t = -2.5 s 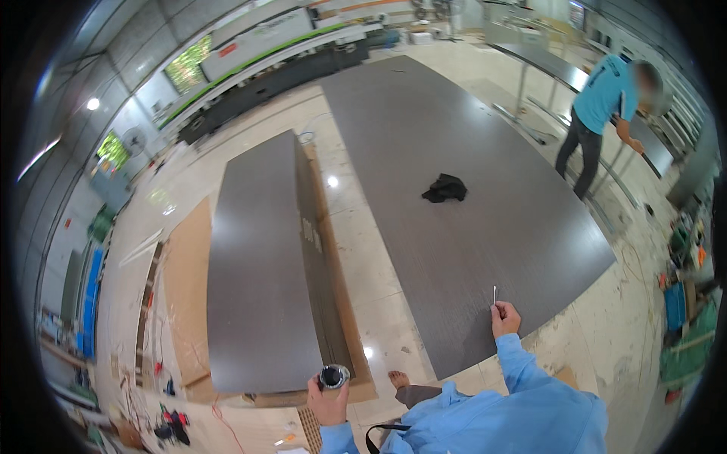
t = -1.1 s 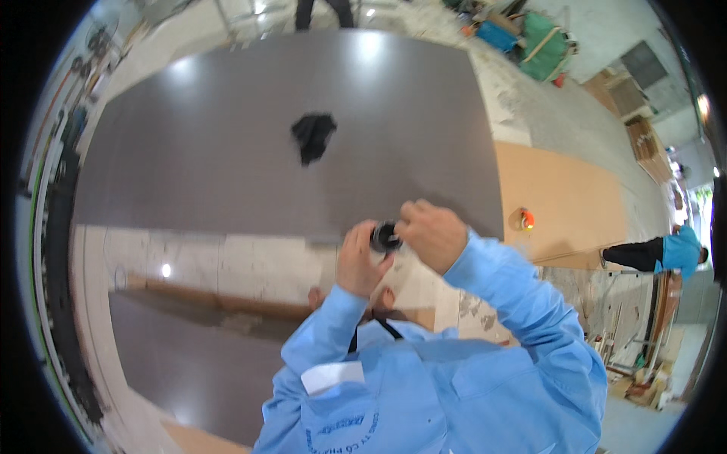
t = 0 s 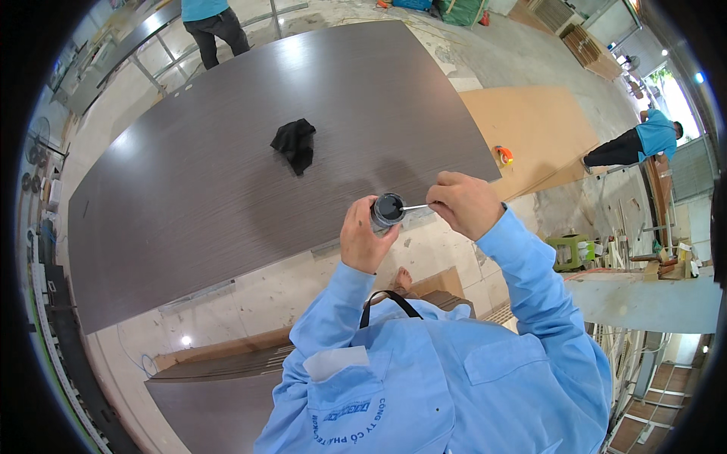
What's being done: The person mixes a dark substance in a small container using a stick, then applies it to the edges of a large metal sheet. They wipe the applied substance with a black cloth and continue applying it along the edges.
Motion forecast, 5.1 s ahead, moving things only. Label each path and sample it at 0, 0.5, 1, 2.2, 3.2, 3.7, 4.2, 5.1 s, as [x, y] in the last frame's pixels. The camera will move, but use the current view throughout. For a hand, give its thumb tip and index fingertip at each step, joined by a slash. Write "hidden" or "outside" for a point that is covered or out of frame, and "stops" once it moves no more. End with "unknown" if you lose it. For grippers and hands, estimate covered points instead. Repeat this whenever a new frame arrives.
small jar of dark paint: [386, 211] [403, 219] [398, 234] [392, 236] [388, 239] [385, 240] stops
white cotton swab stick: [416, 207] [450, 229] [488, 200] [484, 195] [485, 195] [487, 195] [465, 205] [479, 198]
left hand: [396, 222]/[377, 198] [411, 231]/[396, 207] [405, 248]/[390, 221] [401, 251]/[384, 225] [397, 253]/[379, 227] [395, 254]/[376, 229] stops
right hand: [435, 205]/[436, 203] [462, 237]/[461, 232] [486, 201]/[487, 198] [484, 196]/[484, 193] [481, 198]/[480, 195] [482, 198]/[481, 196] [469, 204]/[469, 202] [484, 196]/[484, 194]

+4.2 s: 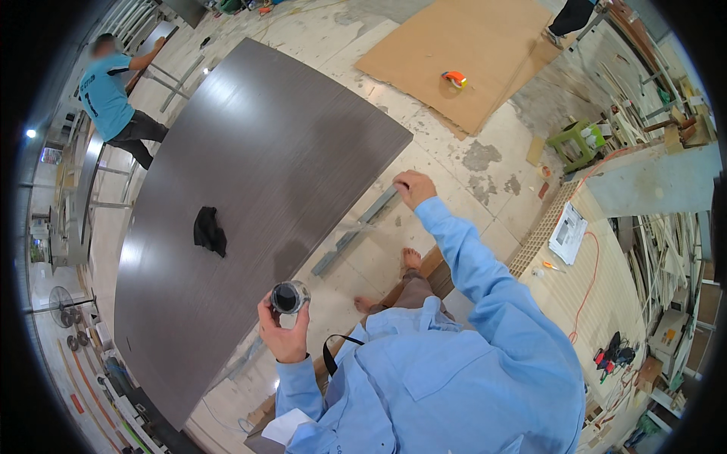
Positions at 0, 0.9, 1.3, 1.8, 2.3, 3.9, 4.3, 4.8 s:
small jar of dark paint: [289, 297] [290, 298] [297, 281] [298, 285] [298, 286] [365, 299] [360, 312] [361, 311]
white cotton swab stick: [398, 183] [413, 164] [369, 172] [331, 226] [294, 285] [423, 156] [414, 131] [401, 139]
left hand: [305, 305]/[277, 292] [307, 305]/[279, 293] [312, 286]/[284, 273] [312, 292]/[284, 278] [309, 292]/[282, 279] [374, 301]/[357, 292] [370, 314]/[352, 308] [372, 313]/[354, 307]
right hand: [401, 180]/[399, 177] [418, 159]/[416, 155] [392, 174]/[388, 169] [309, 284]/[299, 279] [305, 284]/[304, 281] [424, 173]/[424, 168] [413, 136]/[412, 131] [406, 141]/[406, 136]

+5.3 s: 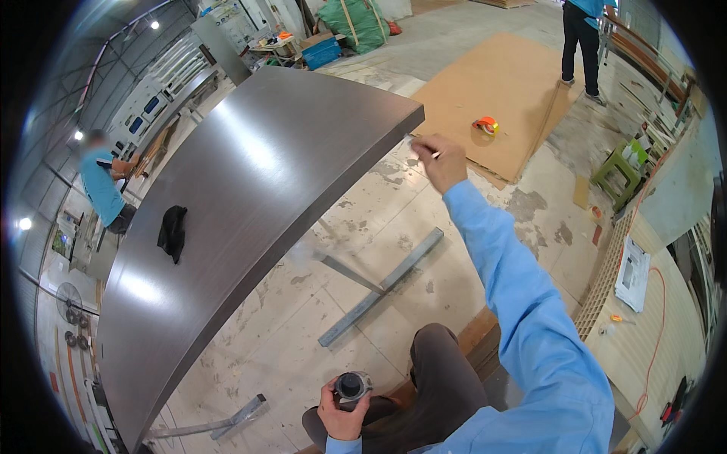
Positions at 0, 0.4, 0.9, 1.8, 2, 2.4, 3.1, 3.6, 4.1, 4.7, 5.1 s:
small jar of dark paint: [352, 387] [352, 389] [350, 395] [338, 406] [337, 406] [336, 406] [336, 405] [336, 401] [328, 397] [281, 401] [286, 418]
white cotton swab stick: [411, 138] [387, 164] [365, 186] [364, 192] [340, 213] [307, 240] [372, 179] [422, 128] [449, 121] [322, 347] [266, 430]
left hand: [369, 392]/[342, 380] [368, 396]/[341, 382] [366, 400]/[338, 387] [355, 409]/[327, 397] [354, 409]/[326, 397] [352, 410]/[324, 398] [351, 408]/[326, 397] [353, 404]/[325, 393] [343, 401]/[316, 390] [294, 404]/[272, 391] [298, 423]/[274, 411]
right hand: [415, 147]/[414, 143] [399, 165]/[397, 160] [372, 194]/[370, 190] [364, 205]/[363, 200] [353, 216]/[350, 210] [325, 243]/[323, 240] [384, 183]/[383, 181] [422, 136]/[422, 133] [450, 139]/[451, 139] [341, 351]/[334, 345] [280, 432]/[273, 430]

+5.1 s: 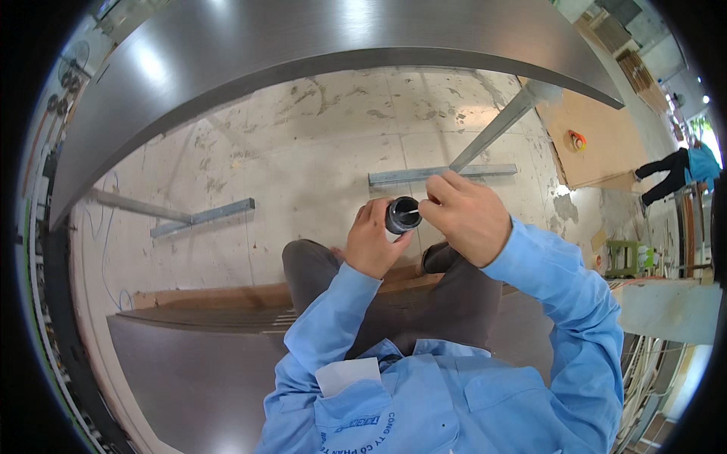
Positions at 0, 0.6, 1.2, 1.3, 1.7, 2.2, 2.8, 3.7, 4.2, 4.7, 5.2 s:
small jar of dark paint: [402, 216] [403, 214] [398, 201] [383, 204] [364, 225] [383, 226] [380, 230] [382, 231] [376, 234] [367, 239] [358, 240]
white cotton swab stick: [412, 211] [425, 202] [430, 196] [443, 188] [565, 106] [547, 91] [560, 98] [512, 88] [523, 85] [490, 82] [425, 76]
left hand: [409, 230]/[392, 200] [411, 226]/[391, 201] [410, 214]/[386, 187] [399, 214]/[374, 188] [377, 239]/[356, 212] [396, 240]/[376, 212] [392, 244]/[373, 215] [395, 245]/[374, 217] [390, 245]/[366, 220] [381, 248]/[356, 224] [374, 249]/[348, 227]
right hand: [442, 220]/[436, 213] [456, 200]/[450, 197] [457, 193]/[458, 188] [468, 191]/[469, 186] [563, 121]/[563, 119] [552, 102]/[553, 99] [556, 104]/[556, 101] [532, 104]/[531, 100] [518, 99]/[520, 96] [491, 94]/[491, 90] [447, 94]/[446, 89]

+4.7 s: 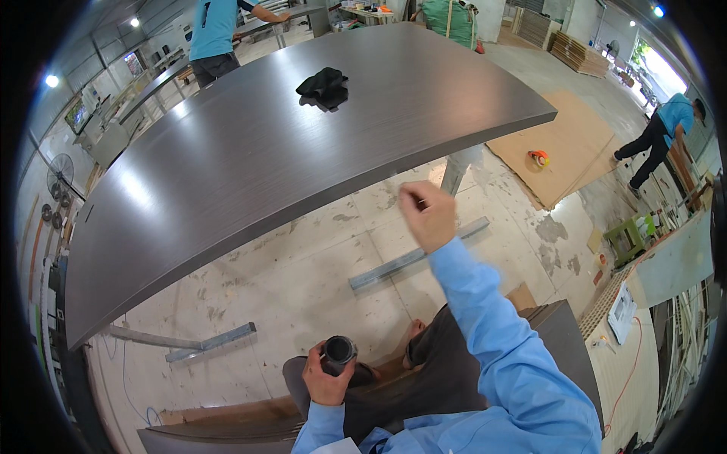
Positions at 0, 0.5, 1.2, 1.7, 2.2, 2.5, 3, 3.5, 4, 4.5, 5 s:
small jar of dark paint: [338, 353] [332, 355] [326, 356] [316, 360] [317, 358] [321, 352] [333, 344] [336, 343] [340, 339] stops
white cotton swab stick: [399, 180] [336, 204] [403, 175] [348, 201] [395, 183] [393, 188] [445, 159] [435, 165] [484, 151] [470, 151] [509, 141]
left hand: [354, 358]/[327, 343] [348, 360]/[320, 347] [341, 360]/[314, 347] [331, 362]/[303, 350] [333, 361]/[305, 348] [337, 356]/[311, 342] [347, 351]/[321, 334] [350, 350]/[325, 333] [357, 346]/[331, 327] stops
right hand: [403, 192]/[402, 188] [360, 214]/[359, 208] [397, 196]/[396, 191] [342, 219]/[340, 215] [393, 199]/[391, 195] [405, 194]/[405, 190] [444, 178]/[443, 176] [454, 174]/[453, 170] [491, 159]/[492, 156] [482, 162]/[481, 158] [515, 145]/[515, 144]

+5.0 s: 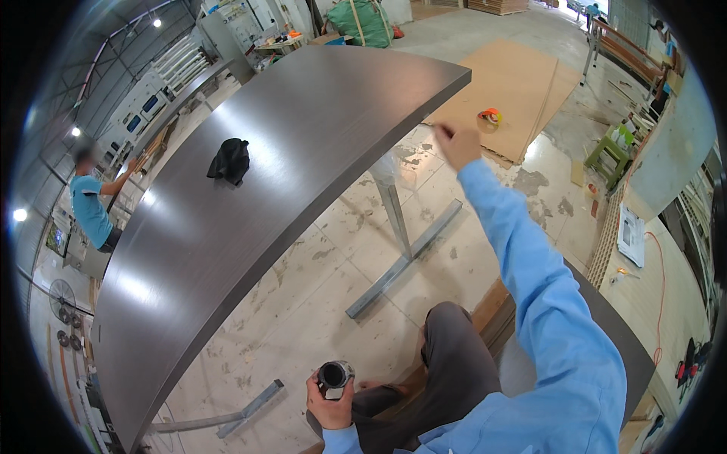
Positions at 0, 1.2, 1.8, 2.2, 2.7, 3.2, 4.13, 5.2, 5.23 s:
small jar of dark paint: [334, 378] [267, 392] [266, 430] [262, 428] [258, 426] [252, 426] [262, 438] stops
white cotton swab stick: [431, 126] [394, 317] [307, 394] [245, 437] [243, 431] [276, 396] [260, 283] [240, 305] [240, 310]
left hand: [351, 381]/[322, 371] [276, 397]/[257, 382] [276, 435]/[253, 424] [272, 433]/[251, 423] [268, 430]/[247, 421] [265, 430]/[242, 419] [274, 442]/[252, 429] stops
right hand: [438, 128]/[438, 126] [400, 328]/[402, 326] [261, 438]/[256, 436] [252, 434]/[250, 435] [248, 428]/[247, 428] [280, 398]/[280, 396] [264, 294]/[264, 288] [243, 323]/[242, 320] [242, 324]/[242, 321]

